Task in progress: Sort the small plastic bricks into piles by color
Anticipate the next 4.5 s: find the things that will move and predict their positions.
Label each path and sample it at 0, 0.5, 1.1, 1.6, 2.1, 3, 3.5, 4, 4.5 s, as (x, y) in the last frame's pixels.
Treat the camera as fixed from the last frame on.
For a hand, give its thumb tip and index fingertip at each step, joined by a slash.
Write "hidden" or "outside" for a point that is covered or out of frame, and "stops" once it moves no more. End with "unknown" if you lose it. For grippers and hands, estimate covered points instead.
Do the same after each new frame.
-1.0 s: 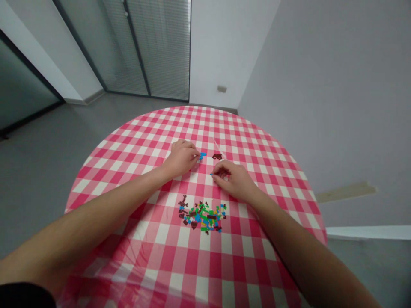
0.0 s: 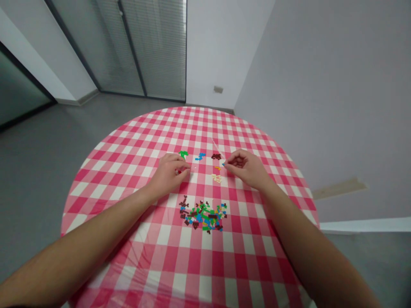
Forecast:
small blue brick: (224, 165) (227, 163) (209, 161) (201, 155) hidden hidden hidden hidden hidden
small blue brick: (223, 205) (223, 205) (223, 205) (223, 205) (223, 205) (218, 206) (213, 194) (216, 176) (219, 165)
right hand: (224, 165)/(229, 163) (227, 164)/(233, 161) (212, 162)/(213, 160) (204, 158)/(203, 159) (216, 187)/(211, 191) (225, 203)/(215, 208) (218, 197)/(213, 194) (217, 179)/(212, 175) (218, 164)/(216, 165)

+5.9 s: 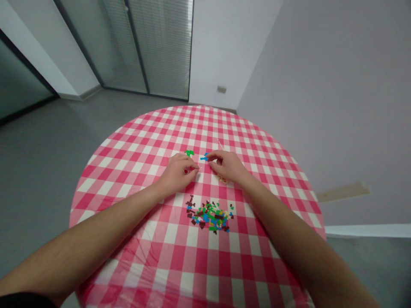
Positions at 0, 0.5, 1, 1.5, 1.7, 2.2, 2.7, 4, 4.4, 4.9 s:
small tan brick: hidden (217, 200) (219, 188) (230, 173) (230, 176) (229, 179) (226, 179) hidden hidden hidden
small dark brown brick: (191, 197) (191, 197) (191, 197) (191, 197) (191, 197) (191, 197) (191, 197) (205, 184) stops
left hand: (196, 169)/(199, 172) (198, 169)/(200, 172) (195, 166)/(197, 169) (184, 153)/(185, 149) (182, 153)/(184, 149) (178, 171)/(182, 174) (186, 196)/(188, 198) (202, 184)/(204, 187) stops
right hand: (211, 164)/(204, 159) (223, 199)/(218, 205) (223, 188)/(220, 192) (233, 171)/(229, 173) (233, 175)/(229, 177) (234, 179)/(229, 180) (230, 177)/(228, 181) (213, 187)/(208, 188) (207, 189)/(206, 190) (209, 187)/(206, 188)

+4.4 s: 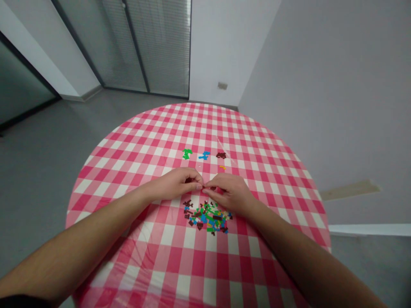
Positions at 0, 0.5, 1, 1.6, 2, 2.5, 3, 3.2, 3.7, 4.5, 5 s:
small dark brown brick: (204, 186) (204, 184) (205, 181) (205, 182) (205, 181) (206, 181) (206, 177) (206, 177) (230, 158) stops
left hand: (201, 185)/(201, 190) (202, 184)/(202, 189) (202, 182)/(205, 186) (203, 183)/(206, 185) (203, 182)/(206, 184) (202, 181)/(205, 185) (204, 178)/(205, 179) (204, 178)/(206, 180) (201, 176)/(203, 180) (200, 178)/(202, 183) (201, 179)/(205, 183)
right hand: (204, 190)/(203, 190) (206, 187)/(203, 188) (209, 182)/(204, 183) (208, 184)/(203, 184) (207, 183)/(204, 184) (207, 181)/(205, 185) (208, 180)/(204, 179) (208, 180)/(204, 180) (232, 160)/(230, 160) (231, 161)/(228, 159) (236, 203)/(228, 207)

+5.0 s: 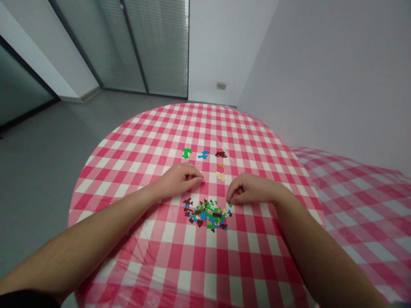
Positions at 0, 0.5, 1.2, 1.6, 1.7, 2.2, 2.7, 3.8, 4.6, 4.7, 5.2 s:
tiny dark brown brick: (229, 203) (226, 205) (211, 180) (209, 179) (209, 179) (208, 180) (209, 179) (208, 177) (212, 173) (221, 164) (230, 159)
right hand: (235, 201)/(228, 204) (234, 203)/(225, 207) (215, 182)/(213, 181) (211, 181)/(214, 182) (210, 181)/(214, 182) (210, 182)/(214, 183) (209, 181)/(209, 181) (210, 180)/(207, 181) (216, 174)/(213, 175) (224, 166)/(222, 167) (232, 159)/(230, 159)

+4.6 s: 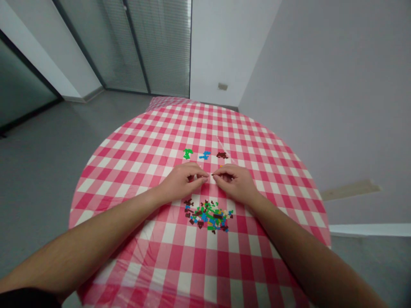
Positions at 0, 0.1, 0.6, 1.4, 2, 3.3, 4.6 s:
tiny dark brown brick: (213, 175) (222, 165) (232, 160) (227, 158) (227, 157) hidden hidden
small dark red-brown brick: (190, 200) (190, 200) (190, 200) (190, 200) (192, 202) (207, 182) (216, 167)
left hand: (206, 178)/(210, 179) (205, 178)/(209, 179) (204, 179)/(208, 182) (192, 198)/(197, 205) (190, 200)/(192, 209) (205, 180)/(205, 186) (203, 179)/(206, 181)
right hand: (217, 175)/(213, 176) (225, 168)/(223, 169) (233, 160)/(232, 160) (231, 161)/(227, 159) (232, 162)/(228, 160) (209, 185)/(206, 184) (218, 169)/(215, 168)

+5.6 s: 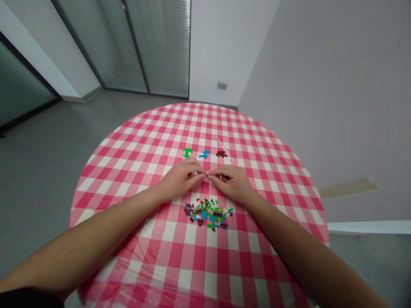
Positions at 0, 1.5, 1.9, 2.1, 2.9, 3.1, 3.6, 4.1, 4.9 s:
small dark red-brown brick: (207, 175) (229, 158) stops
pile of mixed-color bricks: (208, 214) (208, 214) (208, 214) (209, 214) (205, 209) (203, 208) (205, 208) (202, 202) (201, 196)
left hand: (205, 175)/(207, 178) (200, 192)/(201, 195) (186, 220)/(183, 205) (187, 225)/(184, 208) (186, 220)/(181, 204) (188, 222)/(183, 207) (196, 207)/(185, 202) (188, 210)/(178, 204) (192, 201)/(186, 192)
right hand: (210, 177)/(206, 178) (231, 158)/(230, 160) (228, 170)/(229, 171) (236, 219)/(238, 205) (226, 236)/(229, 215) (208, 215)/(218, 207) (220, 241)/(209, 236) (218, 259)/(192, 245) (211, 194)/(214, 196)

